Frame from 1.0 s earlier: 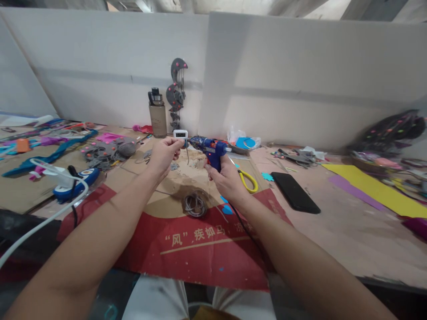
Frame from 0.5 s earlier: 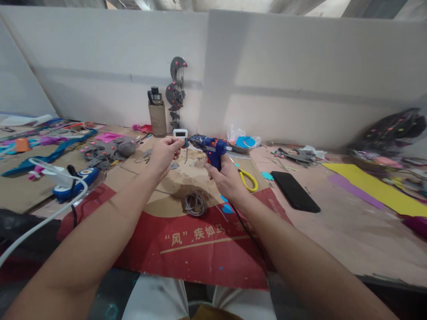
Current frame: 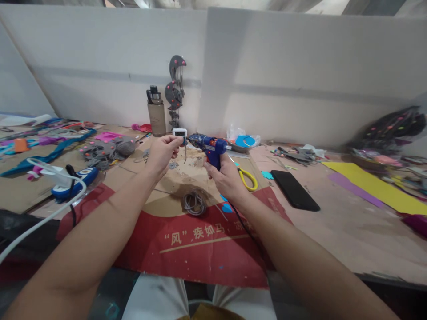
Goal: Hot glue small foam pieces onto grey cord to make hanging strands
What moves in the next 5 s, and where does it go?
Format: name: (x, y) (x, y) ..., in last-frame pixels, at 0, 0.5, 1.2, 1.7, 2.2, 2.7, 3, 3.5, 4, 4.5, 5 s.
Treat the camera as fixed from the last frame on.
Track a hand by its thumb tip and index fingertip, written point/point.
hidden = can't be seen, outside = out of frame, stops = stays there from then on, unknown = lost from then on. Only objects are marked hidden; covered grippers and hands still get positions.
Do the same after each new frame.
blue hot glue gun: (209, 146) (208, 161) (205, 167) (205, 167) (205, 167) (205, 167) (205, 167) (205, 167) (205, 167) (206, 167) (211, 166)
short grey cord with blue foam piece: (184, 142) (188, 142) (201, 153) (202, 154) (202, 155) (202, 155) (203, 158) (203, 164) (201, 157) (180, 135) (181, 136)
left hand: (185, 138)/(182, 143) (187, 141)/(187, 140) (203, 153)/(204, 149) (204, 152)/(205, 150) (202, 153)/(204, 153) (203, 154)/(204, 156) (206, 155)/(205, 157) (204, 161)/(206, 161) (202, 155)/(201, 156) (178, 132)/(176, 132) (179, 134)/(178, 135)
right hand: (206, 163)/(207, 158) (211, 173)/(212, 170) (206, 155)/(207, 155) (207, 154)/(206, 159) (207, 153)/(205, 162) (206, 154)/(207, 161) (206, 154)/(205, 158) (206, 158)/(205, 162) (205, 161)/(205, 164) (207, 160)/(202, 167) (215, 176)/(217, 172)

